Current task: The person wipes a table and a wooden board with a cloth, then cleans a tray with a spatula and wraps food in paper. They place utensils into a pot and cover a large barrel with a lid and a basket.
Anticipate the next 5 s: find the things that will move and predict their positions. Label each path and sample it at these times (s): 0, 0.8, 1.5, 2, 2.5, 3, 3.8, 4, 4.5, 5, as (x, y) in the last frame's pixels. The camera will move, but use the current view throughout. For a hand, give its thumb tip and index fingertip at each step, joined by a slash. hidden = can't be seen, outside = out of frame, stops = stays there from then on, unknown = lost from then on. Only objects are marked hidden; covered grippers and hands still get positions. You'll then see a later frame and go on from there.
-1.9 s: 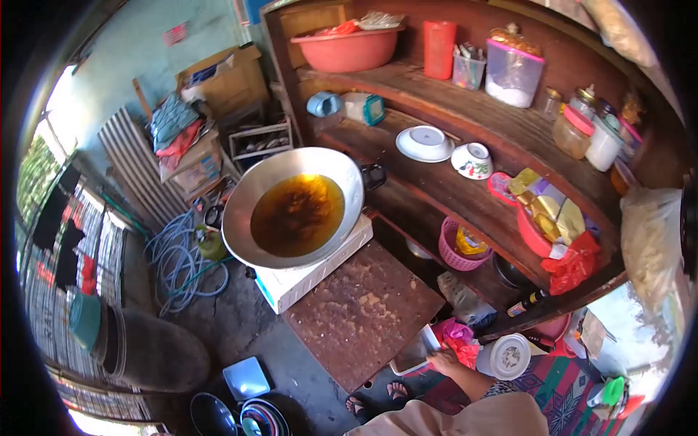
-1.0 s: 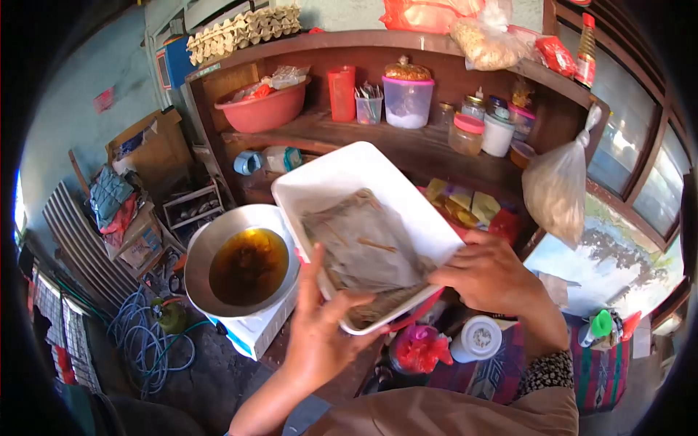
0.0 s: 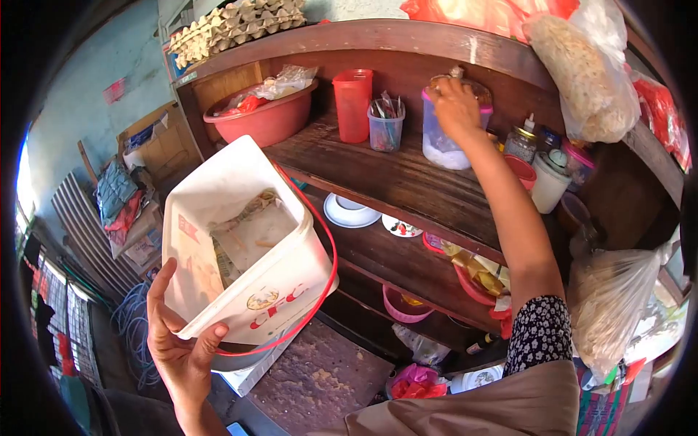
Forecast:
white plastic tub with red handle: (249, 249) (241, 227) (292, 173) (307, 148) (304, 132) (310, 128) (325, 118) (320, 119) (301, 132) (309, 136)
tall red plastic container: (353, 106) (351, 107) (377, 111) (376, 110) (372, 111) (374, 114) (377, 106) stops
small translucent utensil holder: (385, 129) (404, 121) (402, 136) stops
left hand: (223, 325)/(194, 296) (201, 281)/(178, 269) (256, 177)/(230, 176) (292, 153)/(256, 132) (302, 137)/(273, 120) (319, 140)/(283, 119) (315, 135)/(295, 114) (296, 127)/(284, 115) (151, 392)/(154, 378) outside
right hand: (434, 99)/(432, 92) (348, 97)/(354, 88) (351, 81)/(352, 84) (363, 82)/(367, 85) (368, 81)/(369, 85) (371, 89)/(365, 81) (342, 109)/(336, 101) (336, 135)/(325, 110) (249, 208)/(249, 206) outside

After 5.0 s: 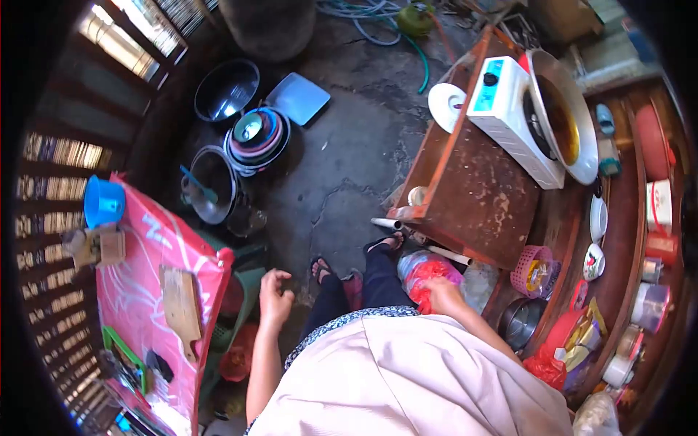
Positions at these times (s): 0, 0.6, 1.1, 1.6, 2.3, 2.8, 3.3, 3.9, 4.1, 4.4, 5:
clear jar with white base: (419, 197) (419, 197) (432, 201) (345, 260) (240, 222) hidden hidden hidden hidden hidden hidden
white mug: hidden (455, 151) (455, 151) (455, 151) (455, 151) (455, 151) (455, 151) (455, 151) (455, 151) (459, 149) (360, 126)
left hand: (288, 294)/(284, 275) (330, 338)/(325, 334) (309, 295)/(306, 290) (187, 272)/(177, 266) (193, 269)/(182, 267) (192, 267)/(184, 264) (193, 265)/(184, 266) (213, 245)/(213, 249) (251, 200)/(255, 210) (295, 167)/(296, 169) (346, 131)/(351, 109)
right hand: (432, 293)/(424, 286) (421, 219)/(435, 214) (436, 206)/(453, 206) (353, 254)/(362, 244) (242, 231)/(233, 212) (243, 219)/(244, 218) (307, 254)/(308, 253) (385, 172)/(396, 165) (417, 149)/(434, 145) (451, 140)/(472, 147) (356, 132)/(369, 114)

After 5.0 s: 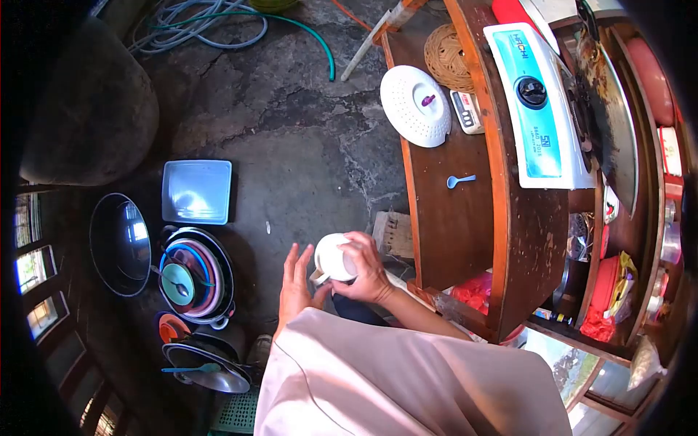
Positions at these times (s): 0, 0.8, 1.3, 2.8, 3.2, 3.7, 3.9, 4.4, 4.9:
white mug: (336, 257) (285, 368) (266, 381) hidden hidden hidden hidden hidden hidden
small blue plastic spoon: (459, 180) (458, 177) (295, 288) hidden hidden hidden hidden hidden hidden
left hand: (328, 289)/(309, 252) (293, 373)/(301, 374) (275, 375)/(275, 377) (295, 345)/(296, 345) outside outside outside outside outside
right hand: (340, 274)/(345, 243) (457, 179)/(456, 168) (304, 288)/(303, 281) (327, 349)/(321, 340) (352, 359)/(346, 350) outside outside outside outside

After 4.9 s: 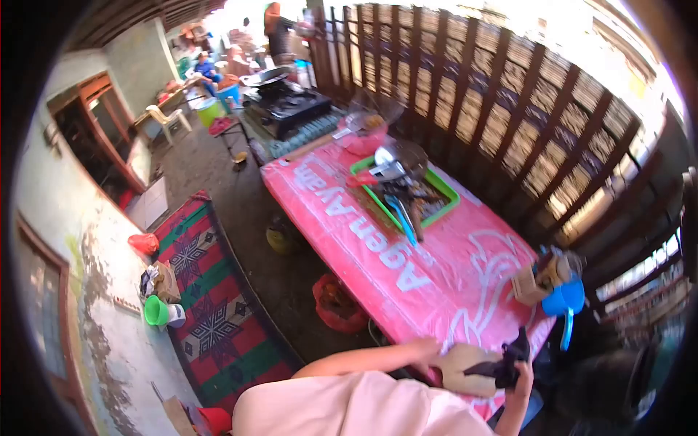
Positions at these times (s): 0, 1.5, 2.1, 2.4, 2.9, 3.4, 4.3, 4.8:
wooden cutting board with handle: (469, 370) (461, 345) (461, 353) (470, 337) (464, 356) (458, 357) (468, 328) outside
dark cloth: (504, 365) (439, 333) (465, 315) (453, 321) (485, 349) (461, 318) (491, 346) (491, 346)
left hand: (423, 370)/(433, 355) (420, 361)/(424, 367) (427, 369)/(429, 367) (432, 366)/(433, 363) (429, 385)/(428, 361) (422, 389)/(408, 380) (404, 342)/(402, 332) (447, 413)/(454, 405)
right hand: (518, 362)/(520, 343) (442, 353)/(442, 341) (470, 326)/(471, 318) (451, 340)/(456, 325) (481, 348)/(480, 342) (471, 334)/(472, 324) (466, 382)/(463, 382) outside/(447, 427)

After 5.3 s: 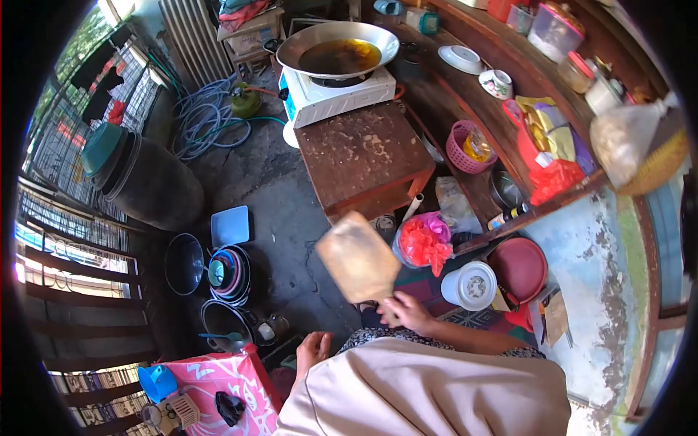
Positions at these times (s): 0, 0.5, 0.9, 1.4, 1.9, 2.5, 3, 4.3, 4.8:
wooden cutting board with handle: (358, 258) (387, 222) (400, 205) (392, 187) stops
dark cloth: (229, 408) (229, 408) (229, 408) (228, 404) (245, 349) (404, 151) (349, 132) (290, 160) (323, 148)
left hand: (327, 337)/(327, 337) (320, 357)/(318, 359) (284, 349)/(283, 349) (215, 415)/(212, 419) (220, 365)/(222, 366) (238, 263)/(240, 262) (249, 229)/(249, 227) (321, 197)/(309, 184) (322, 196)/(309, 184)
right hand: (386, 302)/(380, 303) (390, 203)/(389, 208) (394, 201)/(395, 202) (337, 304)/(335, 298) (224, 336)/(215, 347) (395, 142)/(409, 136) (353, 129)/(349, 119) (299, 139)/(290, 135) (341, 117)/(335, 114)

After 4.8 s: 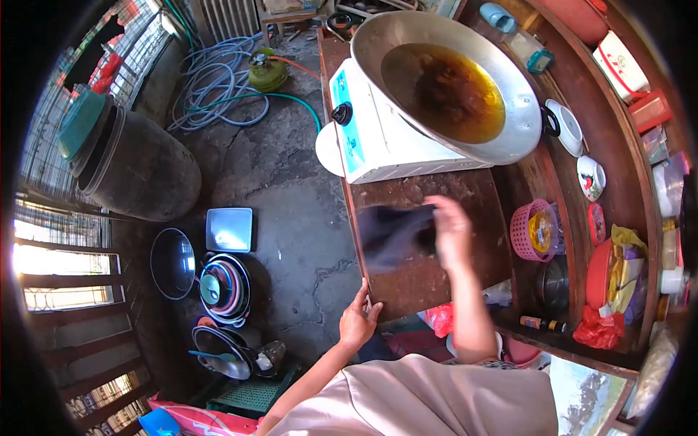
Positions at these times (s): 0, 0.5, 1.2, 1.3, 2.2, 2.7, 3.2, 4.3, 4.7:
dark cloth: (395, 234) (357, 210) (372, 290) (471, 250) (317, 257) (260, 255) (358, 230) (384, 173) (335, 108)
white perforated plastic colander: (329, 149) (329, 149) (329, 149) (329, 149) (329, 149) (329, 149) (329, 149) (265, 150) (224, 218)
left hand: (380, 305)/(363, 279) (378, 307)/(362, 283) (375, 323)/(368, 303) (378, 328)/(369, 306) (290, 364)/(290, 358) (241, 327)/(243, 325) (262, 326)/(263, 323) (244, 168)/(247, 166) (220, 236)/(218, 235)
right hand: (440, 208)/(433, 199) (357, 197)/(359, 197) (389, 285)/(385, 269) (473, 260)/(479, 245) (345, 249)/(333, 232) (300, 256)/(301, 244) (370, 240)/(377, 236) (390, 181)/(401, 179) (344, 113)/(344, 106)

